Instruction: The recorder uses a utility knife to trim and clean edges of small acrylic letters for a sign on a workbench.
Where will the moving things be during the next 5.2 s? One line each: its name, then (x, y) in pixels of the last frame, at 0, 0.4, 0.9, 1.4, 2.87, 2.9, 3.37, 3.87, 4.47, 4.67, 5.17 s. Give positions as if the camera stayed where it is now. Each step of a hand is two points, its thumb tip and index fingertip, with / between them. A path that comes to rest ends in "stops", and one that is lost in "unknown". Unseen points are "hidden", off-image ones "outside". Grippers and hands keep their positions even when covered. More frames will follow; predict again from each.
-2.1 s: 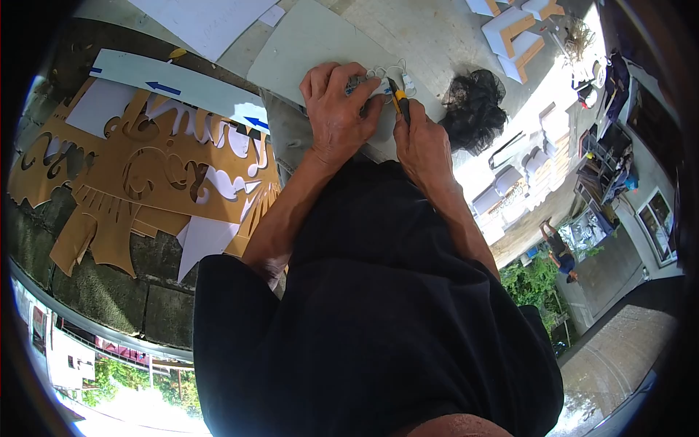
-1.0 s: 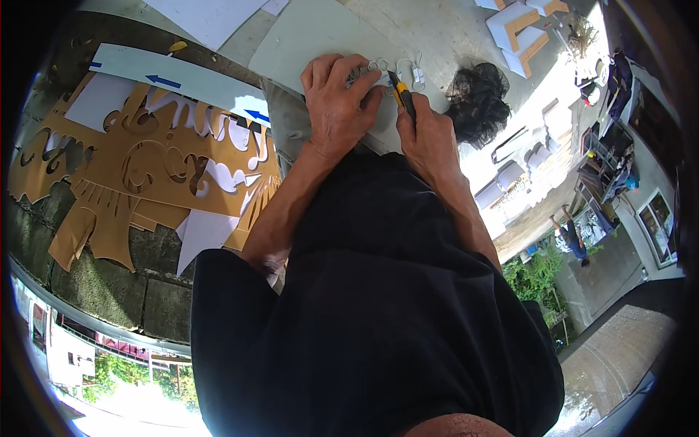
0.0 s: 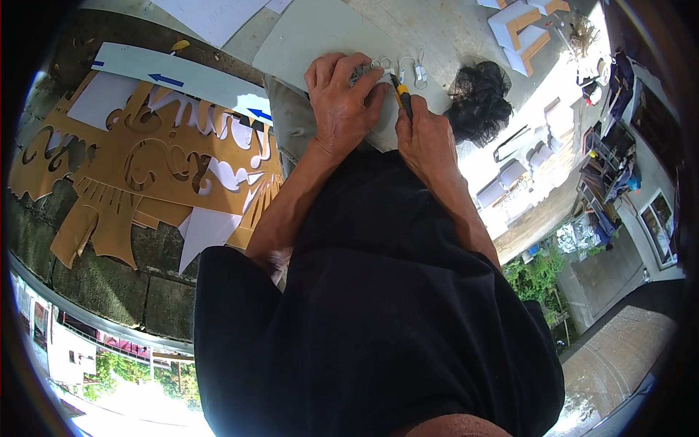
left hand: (380, 88)/(383, 73) (381, 87)/(381, 72) (371, 90)/(374, 73) (372, 90)/(373, 75) (372, 90)/(373, 75) (372, 90)/(373, 75) (367, 88)/(370, 72) stops
right hand: (399, 115)/(410, 114) (403, 119)/(412, 119) (399, 107)/(410, 105) (398, 108)/(408, 104) (399, 118)/(411, 117) (400, 119)/(412, 118) (397, 107)/(408, 105) (395, 106)/(404, 103) (391, 114)/(404, 113) (397, 116)/(408, 115) (392, 106)/(403, 101)

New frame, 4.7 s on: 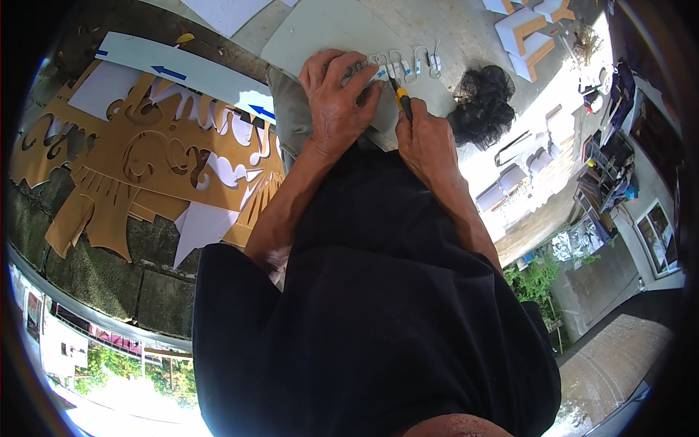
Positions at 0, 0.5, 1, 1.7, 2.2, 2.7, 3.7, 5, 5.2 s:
yellow and black utility knife: (403, 98) (401, 86) (398, 86) (400, 98) (399, 86) (395, 85) (396, 95) (382, 86) (399, 79)
white strip of metal clips: (377, 70) (374, 70) (373, 70) (375, 70) (371, 70) (370, 70) (371, 70) (360, 67) (367, 62)
left hand: (374, 85)/(376, 69) (370, 86)/(372, 70) (370, 86)/(372, 70) (371, 85)/(371, 69) (367, 84)/(367, 69) (367, 83)/(368, 69) (367, 83)/(366, 69) (344, 81)/(344, 64) (352, 80)/(354, 56)
right hand: (402, 115)/(413, 115) (398, 105)/(409, 100) (395, 105)/(405, 102) (398, 115)/(409, 114) (395, 104)/(406, 102) (392, 103)/(403, 101) (395, 113)/(405, 113) (379, 102)/(387, 93) (393, 97)/(397, 89)

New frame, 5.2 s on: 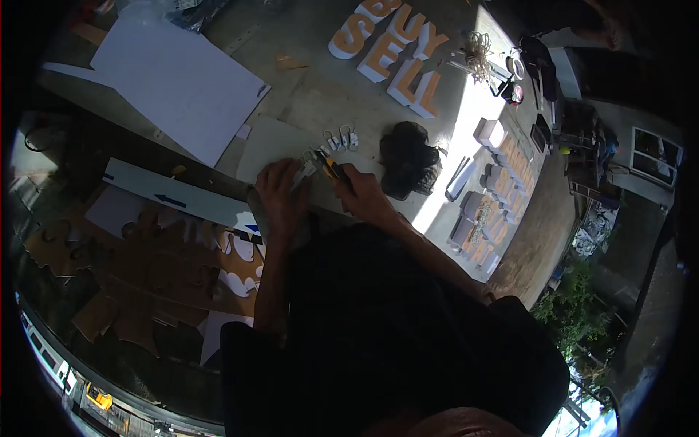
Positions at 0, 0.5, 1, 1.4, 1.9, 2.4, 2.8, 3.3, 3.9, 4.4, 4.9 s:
right hand: (333, 183)/(337, 177) (334, 186)/(343, 182) (334, 186)/(344, 183) (334, 187)/(344, 185) (334, 187)/(343, 183) (334, 187)/(343, 182) (334, 187)/(343, 182) (333, 187)/(342, 182) (330, 187)/(339, 184) (333, 190)/(342, 188) (340, 194)/(349, 192)

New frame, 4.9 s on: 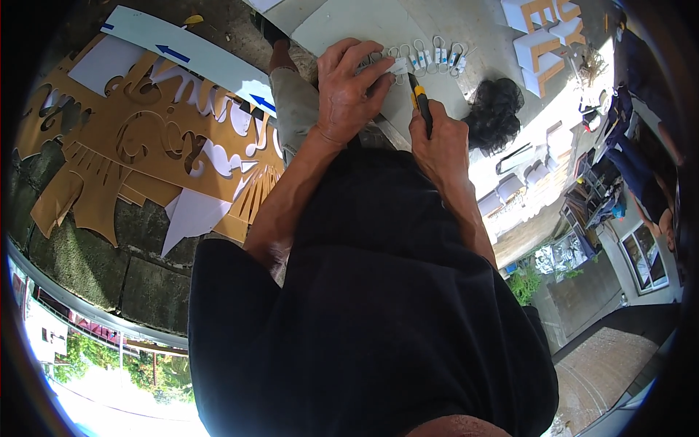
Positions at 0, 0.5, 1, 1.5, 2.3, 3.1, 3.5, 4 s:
yellow and black utility knife: (421, 97) (413, 83) (412, 82) (412, 82) (433, 89) (413, 71) (426, 62) (415, 60)
left hand: (387, 78)/(394, 63) (387, 79)/(394, 62) (387, 79)/(394, 62) (387, 78)/(395, 63) (391, 78)/(392, 50) (382, 75)/(390, 65) (399, 70)/(396, 58) (397, 65)/(392, 56)
right hand: (416, 112)/(425, 116) (408, 100)/(418, 102) (406, 100)/(417, 101) (407, 99)/(418, 102) (423, 103)/(428, 105) (402, 80)/(412, 72) (409, 74)/(414, 68) (403, 71)/(412, 73)

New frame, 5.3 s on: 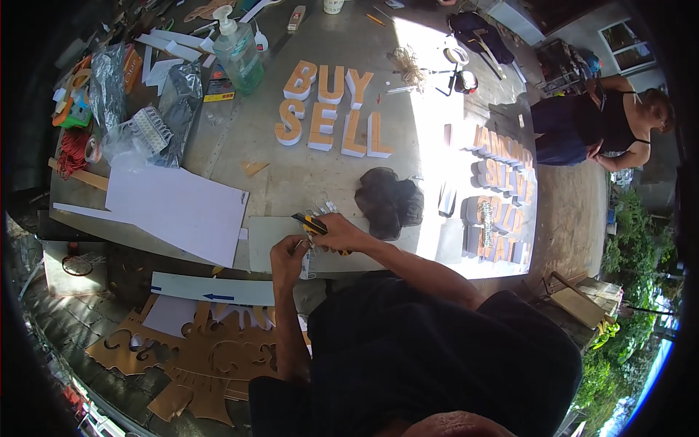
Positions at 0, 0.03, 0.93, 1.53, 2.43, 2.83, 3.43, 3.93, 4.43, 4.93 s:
yellow and black utility knife: (313, 224) (313, 223) (317, 216) (318, 205) (352, 212) (351, 222) (326, 228) (328, 235) stops
white strip of metal clips: (307, 246) (306, 245) (303, 238) (298, 226) (295, 219) (296, 241) (299, 238) (303, 243) stops
left hand: (306, 242)/(305, 239) (306, 242)/(305, 239) (302, 236)/(300, 231) (296, 229)/(294, 222) (299, 223)/(287, 210) (307, 246)/(283, 233) (307, 245)/(299, 236) (311, 247)/(302, 237) stops
right hand: (313, 238)/(316, 236) (313, 238)/(316, 235) (315, 227)/(321, 221) (318, 217)/(323, 209) (347, 213)/(348, 212) (349, 230)/(350, 227) (330, 239)/(335, 232) (333, 245)/(333, 234) stops

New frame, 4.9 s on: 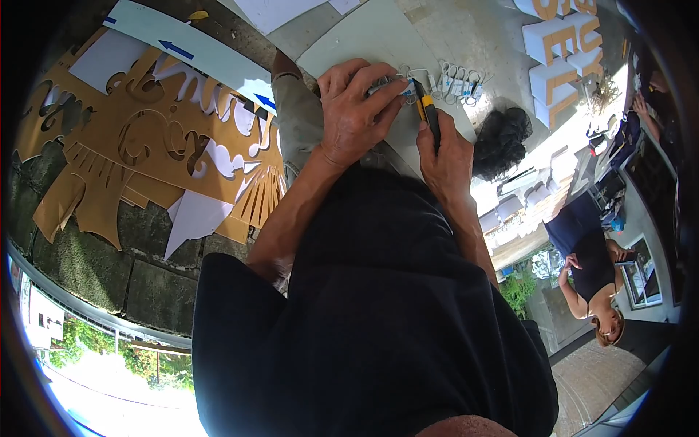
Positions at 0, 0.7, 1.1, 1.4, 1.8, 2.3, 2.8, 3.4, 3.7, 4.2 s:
yellow and black utility knife: (428, 108) (425, 106) (426, 108) (428, 114) (427, 114) (437, 119) (426, 109) stops
right hand: (422, 126)/(431, 114) (420, 126)/(430, 119) (421, 127)/(430, 122) (422, 133)/(433, 129) (422, 134)/(434, 132) (429, 139)/(438, 134) (420, 130)/(430, 119) (419, 129)/(429, 118) (419, 129)/(429, 118) (416, 128)/(427, 124)

